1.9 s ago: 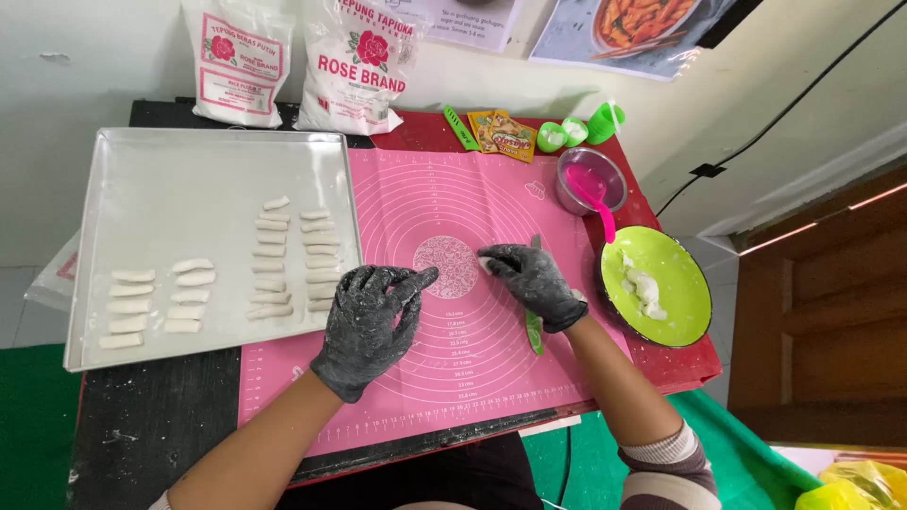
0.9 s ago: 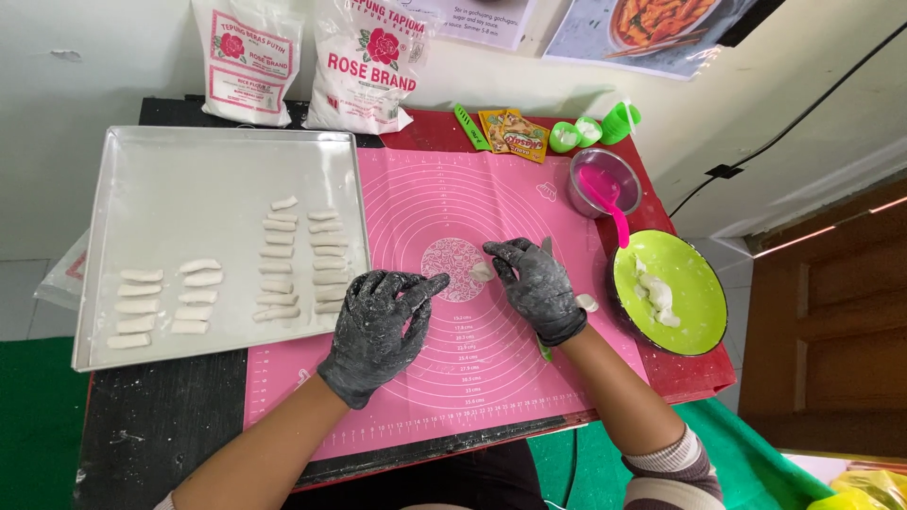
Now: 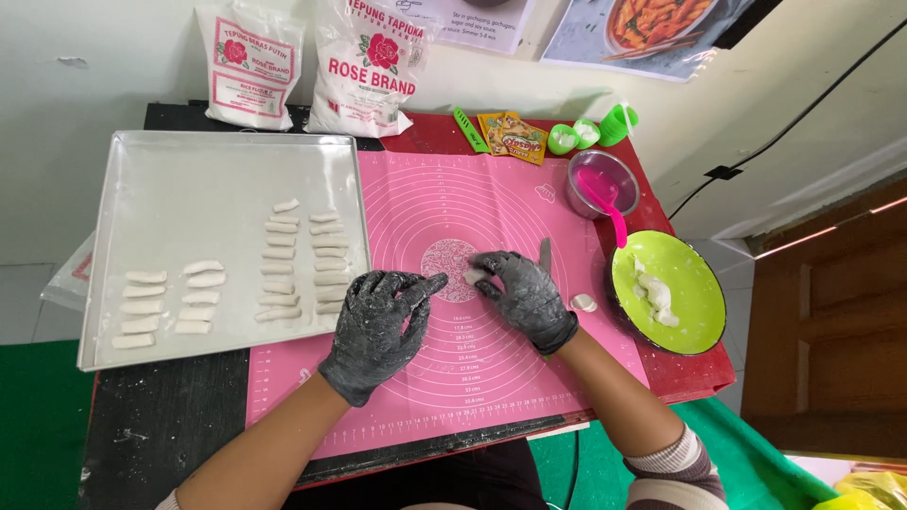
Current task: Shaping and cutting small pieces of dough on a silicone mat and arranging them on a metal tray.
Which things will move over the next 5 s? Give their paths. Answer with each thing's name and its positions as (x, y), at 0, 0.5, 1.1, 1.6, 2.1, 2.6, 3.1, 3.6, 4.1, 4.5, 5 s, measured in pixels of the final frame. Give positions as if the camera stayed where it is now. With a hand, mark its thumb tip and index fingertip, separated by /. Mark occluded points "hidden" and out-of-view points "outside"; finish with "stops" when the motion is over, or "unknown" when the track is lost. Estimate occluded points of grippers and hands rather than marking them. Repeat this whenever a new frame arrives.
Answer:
white dough piece: (475, 275) (469, 268) (474, 269) (476, 284) (478, 302) (472, 272) (468, 249) hidden hidden hidden (543, 276)
left hand: (428, 302)/(438, 281) (426, 297)/(437, 279) (429, 293)/(432, 277) (421, 295)/(431, 272) (412, 284)/(429, 252) (414, 280)/(409, 245) (407, 280)/(408, 240) (408, 281)/(413, 239) (420, 295)/(429, 258) (442, 335)/(470, 306) (448, 343)/(479, 321)
right hand: (469, 280)/(469, 261) (474, 271)/(468, 265) (446, 208)/(457, 173) (407, 284)/(409, 221) (482, 282)/(489, 230) (415, 233)/(427, 184) (442, 191)/(448, 159) (474, 245)/(472, 233) (579, 279)/(582, 282) (579, 318)/(567, 288) (533, 284)/(527, 257)

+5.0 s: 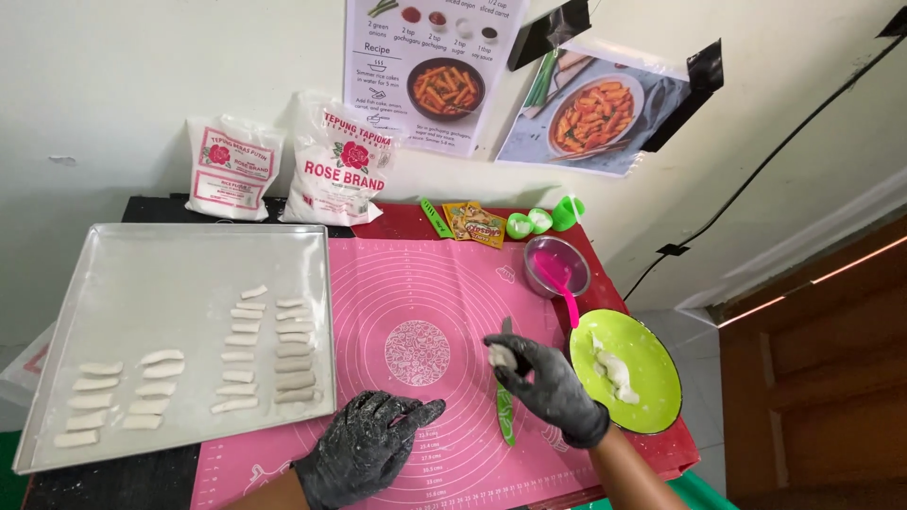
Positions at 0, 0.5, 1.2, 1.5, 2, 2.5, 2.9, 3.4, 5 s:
white dough piece: (502, 357) (474, 327) (456, 343) (447, 364) (440, 344) (436, 345) (440, 354) (433, 356) (434, 359)
left hand: (409, 430)/(439, 405) (407, 430)/(438, 404) (408, 419)/(427, 380) (404, 420)/(416, 365) (411, 373)/(444, 352) (440, 360)/(424, 316) (442, 363)/(444, 344) (439, 360)/(441, 343) (408, 363)/(412, 341)
right hand: (493, 365)/(487, 338) (482, 329)/(469, 323) (460, 342)/(438, 331) (446, 359)/(430, 365) (511, 336)/(449, 330) (481, 370)/(516, 319) (485, 379)/(515, 321) (500, 340)/(483, 313) (478, 353)/(503, 324)

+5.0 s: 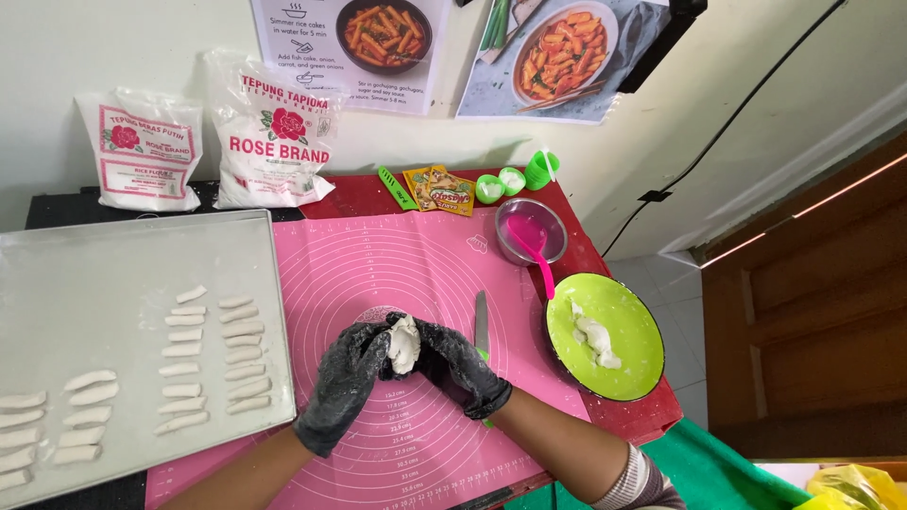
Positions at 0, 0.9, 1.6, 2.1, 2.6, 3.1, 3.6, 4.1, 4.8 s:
white dough piece: (404, 344) (408, 339) (407, 338) (401, 340) (406, 341) (404, 336) (413, 337) (418, 331) (432, 326)
left hand: (375, 352)/(378, 329) (397, 348)/(397, 336) (381, 353)/(396, 334) (385, 347)/(400, 334) (364, 351)/(387, 335) (361, 357)/(376, 333) (394, 350)/(405, 322) (423, 373)/(411, 319) (417, 375)/(410, 324)
right hand: (450, 334)/(477, 299) (480, 307)/(413, 305) (486, 298)/(394, 311) (452, 342)/(485, 298) (455, 326)/(468, 286) (416, 330)/(397, 312) (427, 342)/(489, 296) (458, 314)/(427, 297) (458, 302)/(435, 338)

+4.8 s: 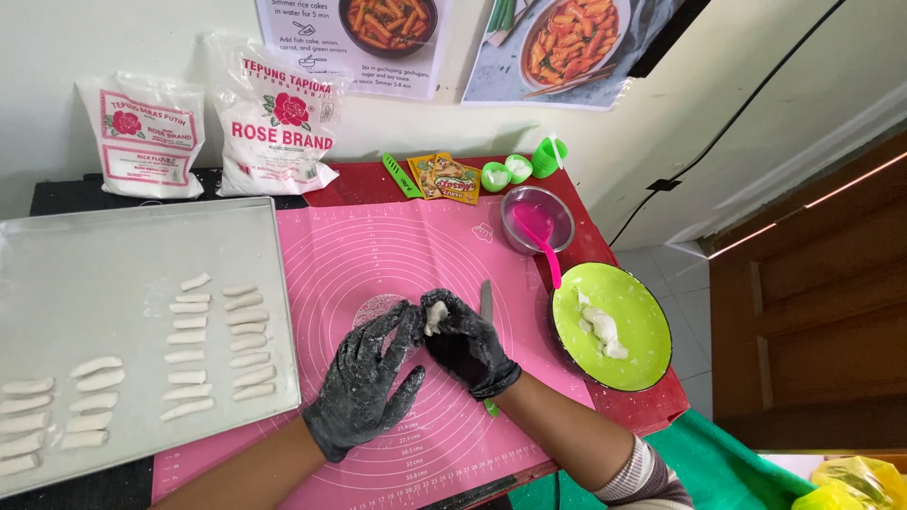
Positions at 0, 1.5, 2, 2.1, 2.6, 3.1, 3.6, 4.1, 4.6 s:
white dough piece: (435, 317) (443, 330) (430, 316) (429, 319) (428, 322) (430, 324) (434, 328) (443, 339) (440, 341)
right hand: (462, 293)/(439, 330) (434, 327)/(424, 329) (480, 283)/(411, 290) (471, 286)/(408, 294) (485, 282)/(408, 294) (473, 290)/(409, 296) (487, 284)/(411, 295) (489, 283)/(414, 307) (458, 315)/(439, 356)

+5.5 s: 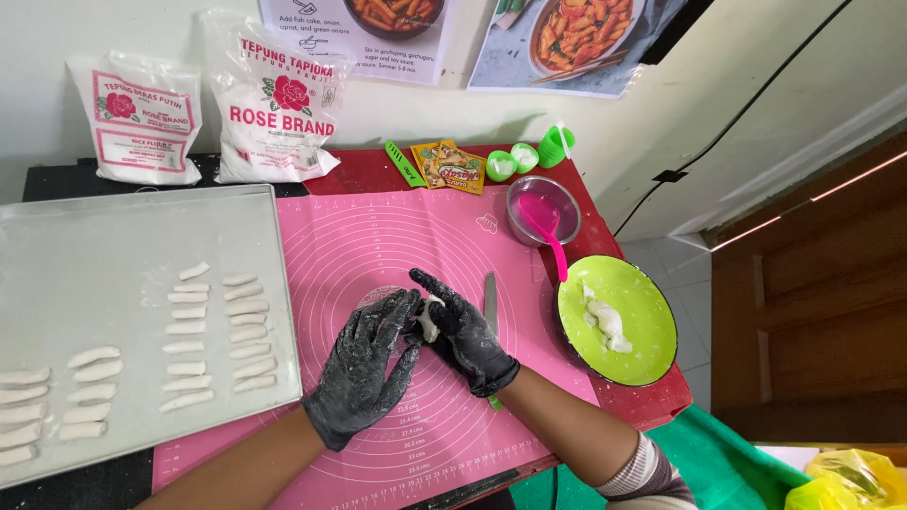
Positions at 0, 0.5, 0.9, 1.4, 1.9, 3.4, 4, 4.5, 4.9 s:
white dough piece: (429, 320) (422, 324) (416, 333) (412, 337) (376, 342) hidden (365, 355) (375, 352) (356, 341)
left hand: (414, 345)/(411, 300) (422, 344)/(409, 294) (424, 343)/(410, 300) (417, 341)/(412, 314) (347, 351)/(352, 319) (401, 334)/(388, 378) (374, 315)/(360, 354) (379, 323)/(386, 322) (364, 308)/(389, 303)
right hand: (477, 277)/(410, 271) (484, 282)/(400, 290) (454, 305)/(403, 288) (465, 293)/(402, 278) (494, 281)/(409, 271) (495, 282)/(401, 280) (498, 281)/(409, 278) (452, 292)/(403, 260) (433, 313)/(408, 260)

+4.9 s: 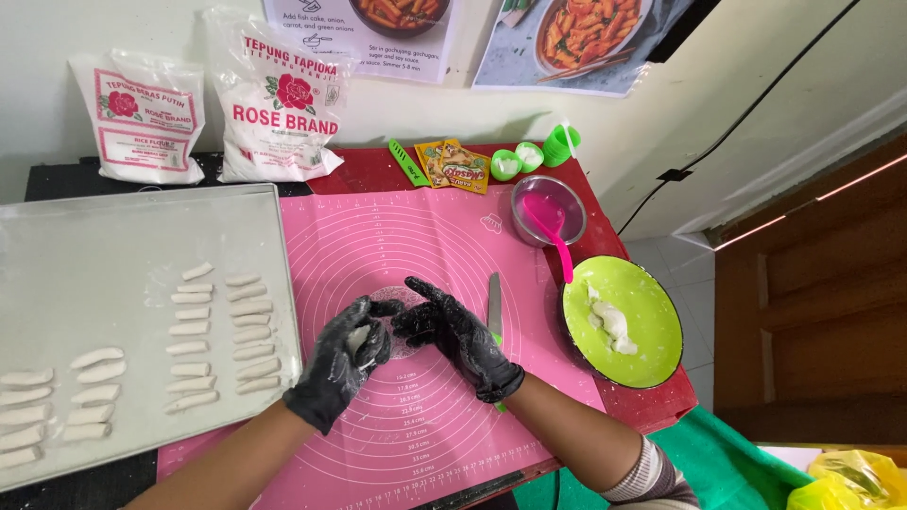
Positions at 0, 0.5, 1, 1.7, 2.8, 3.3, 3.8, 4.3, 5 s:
white dough piece: (360, 339) (359, 343) (384, 357) (403, 337) (406, 336) (410, 341) (417, 341) (399, 336) (396, 334)
left hand: (367, 306)/(393, 302) (361, 308)/(375, 306) (358, 286)/(416, 304) (383, 315)/(412, 312) (392, 327)/(420, 317) (402, 330)/(435, 333) (407, 342)/(429, 334) (404, 322)/(424, 325) (409, 326)/(413, 318)
right hand: (438, 312)/(413, 258) (398, 360)/(406, 277) (378, 385)/(372, 322) (396, 349)/(397, 315) (385, 362)/(393, 306) (395, 352)/(396, 317) (405, 344)/(400, 324) (387, 359)/(385, 309) (548, 288)/(551, 252)

